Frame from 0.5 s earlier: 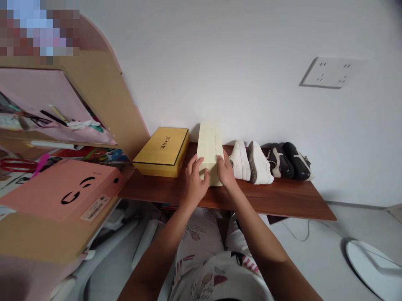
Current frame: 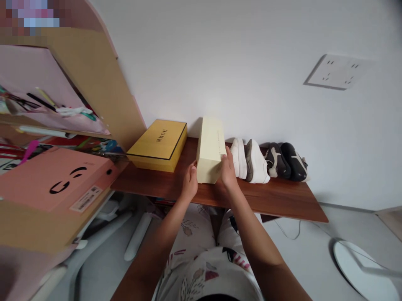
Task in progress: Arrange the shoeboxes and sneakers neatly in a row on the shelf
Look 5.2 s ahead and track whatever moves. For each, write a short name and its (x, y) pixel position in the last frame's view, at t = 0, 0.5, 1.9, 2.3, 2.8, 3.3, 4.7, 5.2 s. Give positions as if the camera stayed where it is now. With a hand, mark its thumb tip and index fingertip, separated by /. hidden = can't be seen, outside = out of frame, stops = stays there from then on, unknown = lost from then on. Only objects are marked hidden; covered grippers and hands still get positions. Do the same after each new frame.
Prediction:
cream shoebox: (211, 149) (210, 150) (201, 150) stops
white sneaker: (238, 158) (238, 158) (238, 158) (238, 158) (239, 157) (238, 154) (231, 152) (230, 156)
left hand: (193, 168)/(197, 162) (189, 168)/(190, 168) (184, 159)/(182, 159) (198, 185)/(193, 181) (240, 174)/(228, 164) (243, 170)/(233, 158) (242, 170)/(241, 160) (282, 178)/(274, 168)
right hand: (224, 156)/(226, 147) (231, 165)/(227, 159) (215, 168)/(212, 165) (258, 184)/(260, 181) (254, 179)/(261, 174) (251, 172)/(257, 167) (250, 168)/(252, 162) (301, 170)/(309, 170)

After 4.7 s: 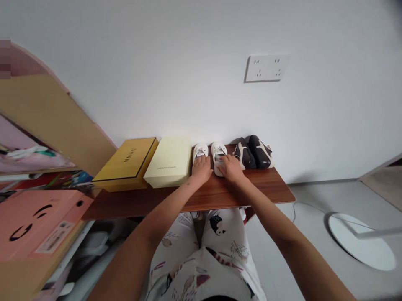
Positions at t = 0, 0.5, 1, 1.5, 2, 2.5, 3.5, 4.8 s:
black sneaker with cream stripe: (244, 155) (244, 153) (242, 149) (237, 150) (237, 150) (238, 150) (239, 154) (239, 154)
left hand: (212, 171)/(210, 161) (250, 169)/(243, 162) (251, 164)/(244, 157) (250, 167)/(247, 158) (247, 170)/(247, 161) (247, 171)/(247, 162) (154, 184)/(157, 187) (137, 191)/(136, 191)
right hand: (218, 167)/(220, 160) (266, 158)/(275, 155) (257, 160)/(262, 157) (258, 165)/(261, 158) (256, 167)/(258, 160) (254, 168)/(255, 160) (211, 193)/(215, 186) (161, 189)/(159, 189)

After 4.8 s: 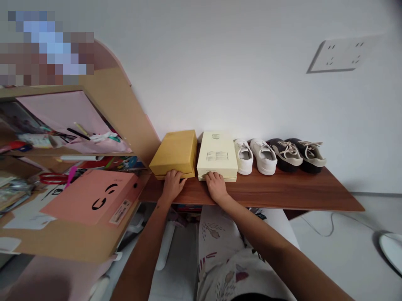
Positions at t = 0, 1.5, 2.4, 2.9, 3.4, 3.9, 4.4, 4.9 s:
white sneaker: (243, 156) (250, 155) stops
white sneaker: (263, 156) (271, 155) stops
black sneaker with cream stripe: (285, 154) (285, 154) (287, 148) (297, 154) stops
black sneaker with cream stripe: (308, 155) (308, 155) (312, 151) (319, 149) (314, 152) stops
left hand: (184, 180)/(183, 179) (246, 167)/(241, 163) (303, 157)/(298, 158) (306, 194)/(302, 177) (221, 218)/(225, 210) (195, 219)/(196, 211) (160, 190)/(160, 188) unknown
right hand: (208, 180)/(205, 180) (284, 171)/(278, 172) (333, 161)/(331, 159) (338, 163)/(336, 160) (344, 168)/(341, 165) (304, 197)/(306, 194) (205, 200)/(204, 199) (177, 164)/(185, 158)

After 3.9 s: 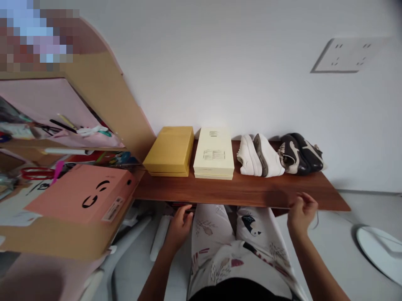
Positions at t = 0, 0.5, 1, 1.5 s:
left hand: (190, 217)/(192, 209) (155, 188)/(155, 186) unknown
right hand: (297, 198)/(299, 195) (201, 201)/(201, 198) (173, 162)/(181, 155) (178, 157)/(188, 155)

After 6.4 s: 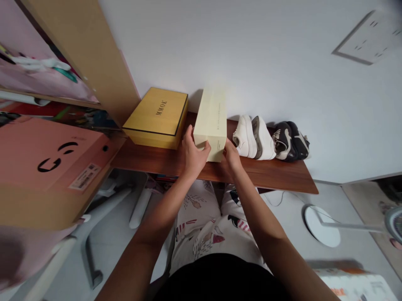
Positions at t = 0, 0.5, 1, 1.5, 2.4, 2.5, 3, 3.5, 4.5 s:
cream shoebox: (211, 124) (219, 124) (216, 128) (211, 131) (208, 127) stops
left hand: (205, 143)/(194, 126) (211, 155)/(203, 143) (201, 156)/(192, 145) (195, 155)/(188, 142) (199, 158)/(186, 146) (204, 162)/(193, 148) (247, 157)/(235, 144) (250, 153)/(240, 144) (243, 152)/(247, 140)
right hand: (227, 140)/(220, 136) (232, 135)/(229, 128) (244, 147)/(242, 138) (231, 150)/(224, 149) (230, 149)/(227, 146) (240, 154)/(238, 151) (269, 153)/(271, 153) (262, 152)/(265, 149) (254, 151)/(257, 144)

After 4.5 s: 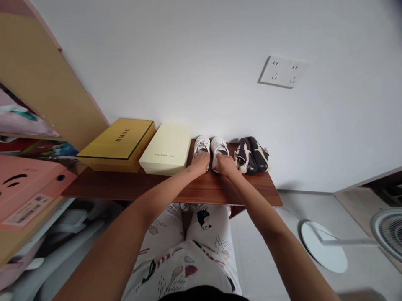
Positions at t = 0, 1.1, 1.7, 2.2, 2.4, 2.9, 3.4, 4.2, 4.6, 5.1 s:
yellow shoebox: (118, 144) (118, 144) (118, 144) (118, 144) (118, 144) (118, 144) (118, 144) (106, 135) (117, 146) (123, 144)
left hand: (206, 170)/(208, 159) (250, 174)/(244, 166) (247, 174)/(247, 166) (245, 173)/(247, 166) (245, 173)/(248, 165) (249, 169)/(252, 164) (172, 196)/(168, 204) (113, 154)/(101, 151) (125, 177)/(127, 174) (120, 167)/(120, 172)

